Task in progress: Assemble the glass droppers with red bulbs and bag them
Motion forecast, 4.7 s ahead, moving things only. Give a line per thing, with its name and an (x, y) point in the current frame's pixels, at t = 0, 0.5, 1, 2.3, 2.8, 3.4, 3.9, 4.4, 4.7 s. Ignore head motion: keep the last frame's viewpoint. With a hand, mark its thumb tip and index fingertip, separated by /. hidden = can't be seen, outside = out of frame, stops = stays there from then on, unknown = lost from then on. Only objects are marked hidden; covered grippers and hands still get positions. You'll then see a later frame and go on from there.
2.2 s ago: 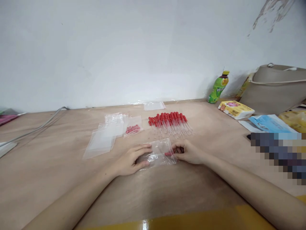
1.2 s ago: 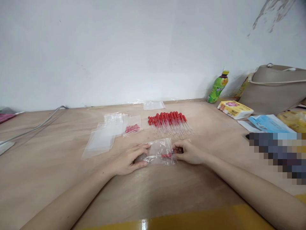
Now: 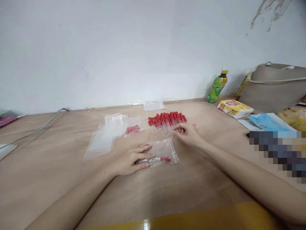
glass dropper with red bulb: hidden (165, 119) (180, 121) (162, 154) (159, 155) stops
glass dropper with red bulb: hidden hidden hidden hidden hidden (168, 118) (187, 131) (169, 146) (162, 149)
left hand: (148, 166)/(156, 156) (149, 168)/(156, 157) (150, 168)/(156, 149) (150, 167)/(155, 149) (150, 167)/(157, 151) (149, 163)/(157, 153) unknown
right hand: (175, 132)/(174, 132) (160, 114)/(162, 115) (182, 106)/(183, 109) (173, 154)/(170, 153) (176, 138)/(176, 140) (165, 112)/(165, 113) (193, 119)/(193, 123) (176, 146)/(177, 145) (172, 150)/(171, 142)

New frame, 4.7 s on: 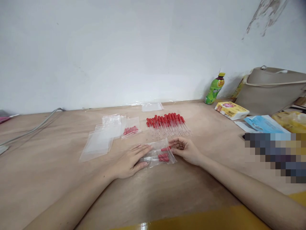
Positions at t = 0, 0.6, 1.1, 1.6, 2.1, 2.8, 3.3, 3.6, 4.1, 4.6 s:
glass dropper with red bulb: hidden hidden hidden hidden (167, 118) (180, 135) (167, 146) (159, 149) (156, 151) (156, 151)
right hand: (170, 151)/(169, 144) (170, 148)/(171, 147) (173, 150)/(168, 147) (171, 125)/(170, 126) (164, 114)/(164, 115) (187, 125)/(188, 129) (175, 145)/(175, 141) (167, 147)/(167, 147) (170, 142)/(169, 144) (168, 114)/(169, 113)

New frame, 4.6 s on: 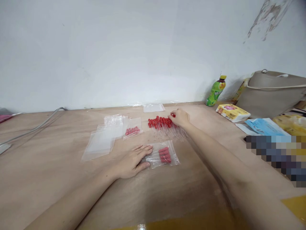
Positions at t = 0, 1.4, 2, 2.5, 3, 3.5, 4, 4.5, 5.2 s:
clear zip bag: (160, 154) hidden (160, 154) (160, 153) (159, 154) (160, 155) (155, 137) (135, 133) (138, 125)
glass dropper with red bulb: (160, 160) (160, 160) (160, 160) (160, 160) (160, 160) (160, 160) (154, 141) hidden hidden
glass dropper with red bulb: (159, 157) (159, 157) (159, 157) (159, 157) (159, 157) (159, 157) (155, 139) hidden hidden
glass dropper with red bulb: (158, 154) (158, 154) (158, 154) (158, 154) (158, 154) (158, 154) (157, 136) hidden hidden
glass dropper with red bulb: (158, 151) (158, 151) (158, 151) (158, 151) (158, 151) (158, 151) (158, 134) hidden hidden
glass dropper with red bulb: (174, 119) (178, 140) (166, 146) (161, 148) (157, 148) (157, 148) (160, 131) hidden hidden
right hand: (169, 115)/(171, 114) (183, 134)/(186, 135) (171, 146)/(171, 146) (168, 145)/(167, 145) (170, 146)/(165, 148) (166, 150)/(171, 150) (168, 136)/(165, 133) (166, 150)/(170, 151) (169, 155)/(171, 157)

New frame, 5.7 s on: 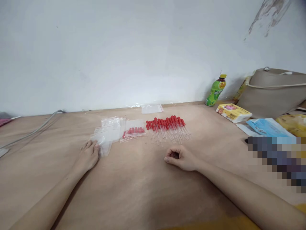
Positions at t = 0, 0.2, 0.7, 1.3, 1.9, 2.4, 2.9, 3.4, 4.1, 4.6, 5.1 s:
clear zip bag: (97, 145) (97, 149) (151, 165) (152, 165) (153, 163) (158, 162) (155, 162) (157, 161) (154, 158) (155, 158) (157, 158)
glass dropper with red bulb: hidden hidden (179, 121) (177, 119) (168, 152) (168, 156) (163, 159) (163, 162) (160, 161) (157, 162) (159, 166)
left hand: (97, 145)/(97, 143) (97, 143)/(98, 138) (146, 178)/(157, 165) (147, 174)/(156, 166) (149, 176)/(157, 159) (152, 173)/(160, 160) (151, 172)/(160, 156) (148, 177)/(155, 161) (148, 173)/(155, 158) stops
right hand: (165, 159)/(168, 161) (165, 159)/(167, 161) (173, 116)/(173, 114) (176, 107)/(177, 110) (177, 143)/(177, 145) (173, 157)/(172, 152) (173, 161)/(173, 158) (171, 155)/(169, 155) (170, 158)/(174, 156) (171, 153)/(174, 156) (173, 150)/(174, 149)

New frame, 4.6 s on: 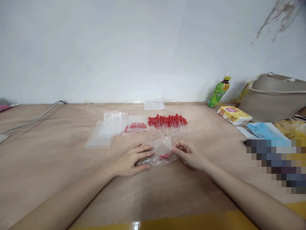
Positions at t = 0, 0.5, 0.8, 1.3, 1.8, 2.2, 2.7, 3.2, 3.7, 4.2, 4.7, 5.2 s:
glass dropper with red bulb: hidden hidden hidden (181, 118) (182, 140) (170, 152) (161, 155) stops
glass dropper with red bulb: hidden hidden hidden hidden hidden hidden hidden hidden (173, 119) (187, 132) (170, 148) (163, 152)
right hand: (172, 149)/(174, 152) (174, 147)/(175, 146) (179, 119)/(179, 120) (178, 109)/(180, 111) (188, 129)/(189, 133) (177, 154)/(177, 152) (171, 154)/(172, 152) (175, 124)/(175, 126) (169, 114)/(170, 115) (192, 120)/(193, 122) (179, 143)/(179, 143) (173, 149)/(172, 149)

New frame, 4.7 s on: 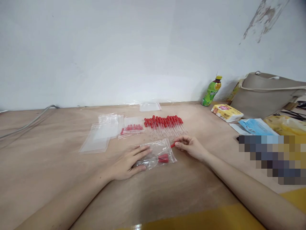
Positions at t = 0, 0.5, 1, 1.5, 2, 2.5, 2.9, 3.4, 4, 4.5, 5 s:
glass dropper with red bulb: (167, 148) (160, 153) (155, 154) stops
glass dropper with red bulb: hidden hidden hidden (165, 123) (165, 123) (165, 123) (166, 124) (182, 135) (162, 149) (156, 152) (155, 153)
right hand: (175, 143)/(176, 142) (170, 150)/(169, 149) (171, 131)/(170, 132) (163, 120)/(162, 119) (164, 120)/(163, 120) (164, 121)/(163, 121) (164, 121)/(164, 122) (188, 124)/(189, 126) (172, 148)/(171, 147) (168, 149)/(167, 152) (169, 129)/(169, 128)

